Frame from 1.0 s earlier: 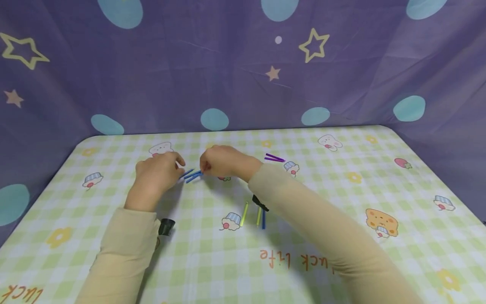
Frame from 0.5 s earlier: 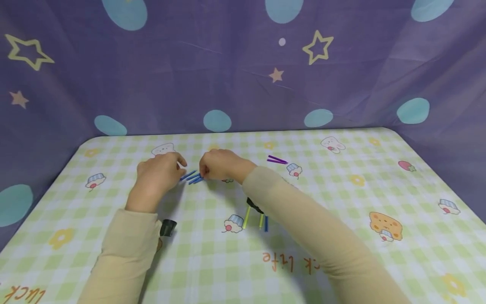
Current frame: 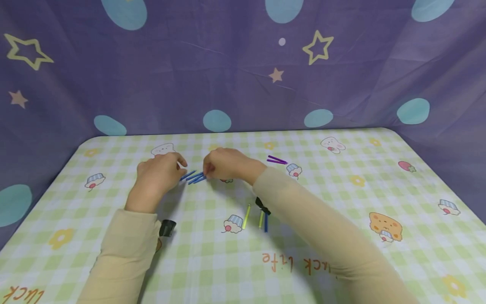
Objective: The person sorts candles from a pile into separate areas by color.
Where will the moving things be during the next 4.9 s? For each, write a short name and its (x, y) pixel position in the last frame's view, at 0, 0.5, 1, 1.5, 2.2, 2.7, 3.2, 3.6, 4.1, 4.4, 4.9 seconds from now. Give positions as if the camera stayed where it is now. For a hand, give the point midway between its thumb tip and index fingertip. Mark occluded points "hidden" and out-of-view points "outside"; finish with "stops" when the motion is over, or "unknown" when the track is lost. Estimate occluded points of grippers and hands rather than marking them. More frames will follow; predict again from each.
blue candle: (267, 220) (267, 220) (267, 220) (267, 220) (267, 220) (267, 220) (267, 220) (268, 219) (270, 217) (274, 213) (264, 195)
left hand: (181, 169) (183, 170) (189, 170) (202, 173) (229, 185) (253, 203) (262, 216) (262, 222) (261, 221) (260, 218) (251, 205)
right hand: (202, 177) (221, 182) (248, 195) (260, 204) (268, 205) (276, 199) (283, 193) (282, 193) (281, 194) (283, 192) (283, 189)

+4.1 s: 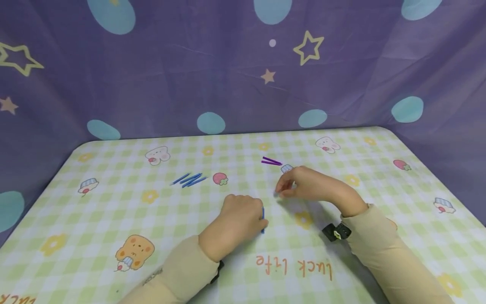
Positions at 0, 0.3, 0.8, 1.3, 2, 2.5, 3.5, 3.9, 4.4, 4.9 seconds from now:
blue candle: (263, 220) (267, 215) (257, 197) (221, 179) (202, 181) (201, 183) hidden hidden hidden hidden
yellow candle: (255, 219) (255, 219) (255, 219) (255, 219) (255, 219) (255, 219) (259, 223) (269, 203) (299, 174) (308, 173)
left hand: (254, 223) (253, 220) (243, 207) (211, 183) (192, 183) (192, 183) (213, 193) (213, 193) (213, 193) (220, 198)
right hand: (274, 195) (276, 193) (276, 190) (273, 191) (271, 192) (266, 198) (259, 221) (271, 201) (299, 177) (306, 175)

